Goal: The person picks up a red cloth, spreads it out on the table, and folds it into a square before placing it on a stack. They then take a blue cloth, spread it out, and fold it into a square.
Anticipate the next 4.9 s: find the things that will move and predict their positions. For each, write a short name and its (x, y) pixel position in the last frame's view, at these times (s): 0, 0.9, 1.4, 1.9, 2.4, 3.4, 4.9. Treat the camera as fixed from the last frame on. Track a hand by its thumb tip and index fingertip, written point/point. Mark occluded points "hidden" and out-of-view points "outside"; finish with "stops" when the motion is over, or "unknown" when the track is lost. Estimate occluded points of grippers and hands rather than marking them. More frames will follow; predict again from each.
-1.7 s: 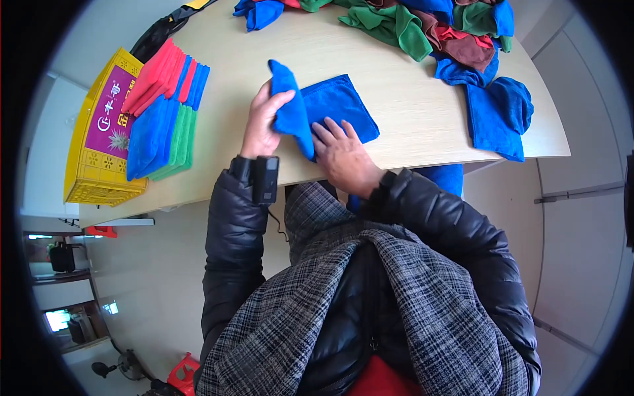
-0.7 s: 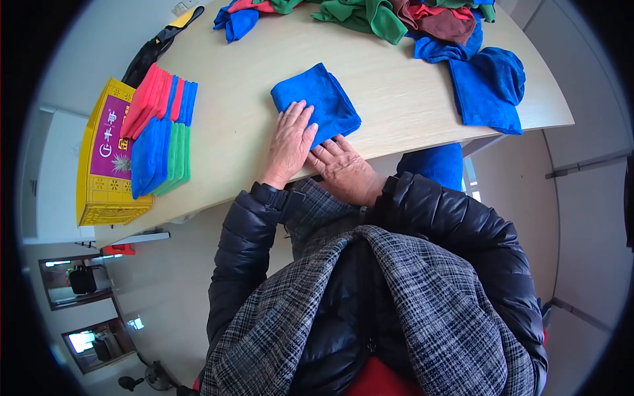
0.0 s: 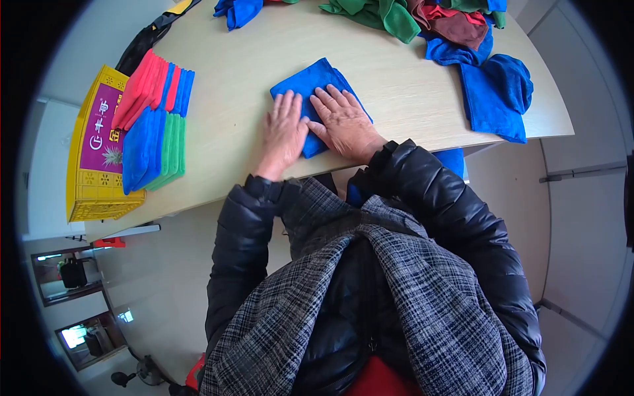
left hand: (308, 118)/(298, 93) (316, 158)/(310, 135) (308, 161)/(306, 155) (311, 113)/(298, 91) (313, 126)/(291, 101) (313, 160)/(310, 158) (326, 146)/(312, 119)
right hand: (309, 125)/(313, 95) (318, 124)/(317, 96) (320, 126)/(321, 98) (307, 109)/(308, 82) (315, 102)/(321, 76) (323, 112)/(325, 85) (323, 109)/(323, 82)

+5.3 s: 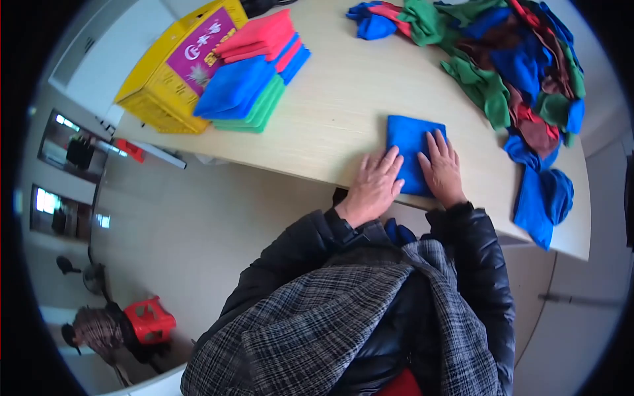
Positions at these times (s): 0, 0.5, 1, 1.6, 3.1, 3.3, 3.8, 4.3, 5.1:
folded blue cloth: (416, 155) (378, 166) (357, 172) (373, 159) (399, 157) (400, 159) (395, 156) (398, 157) (403, 155)
left hand: (399, 181)/(396, 155) (361, 203)/(366, 202) (328, 182)/(335, 173) (351, 152)/(352, 142) (362, 143)/(351, 122) (379, 148)/(370, 122) (368, 141)/(362, 120) (370, 155)/(353, 158) (364, 136)/(370, 126)
right hand: (421, 155)/(432, 134) (381, 168)/(396, 143) (389, 174)/(394, 151) (412, 185)/(411, 175) (441, 156)/(451, 138) (414, 147)/(423, 126) (415, 154)/(423, 132) (393, 156)/(402, 131) (373, 189)/(380, 149)

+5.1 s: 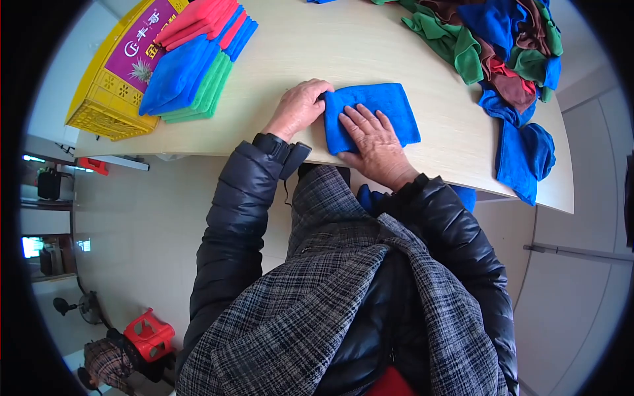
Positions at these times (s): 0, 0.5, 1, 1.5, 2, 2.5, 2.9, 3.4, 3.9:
folded blue cloth: (371, 118) (387, 126) stops
left hand: (323, 103)/(329, 90) (345, 136)/(342, 125) (342, 132)/(341, 124) (334, 133)/(338, 126) (330, 140)/(337, 133) (345, 138)/(346, 117) (348, 147)/(344, 118) (354, 134)/(351, 110) (368, 145)/(368, 120)
right hand: (341, 160)/(343, 114) (364, 163)/(369, 126) (389, 165)/(381, 135) (389, 171)/(381, 141) (387, 177)/(385, 146) (367, 148)/(371, 117) (384, 138)/(394, 108) (373, 137)/(378, 106) (360, 174)/(373, 132)

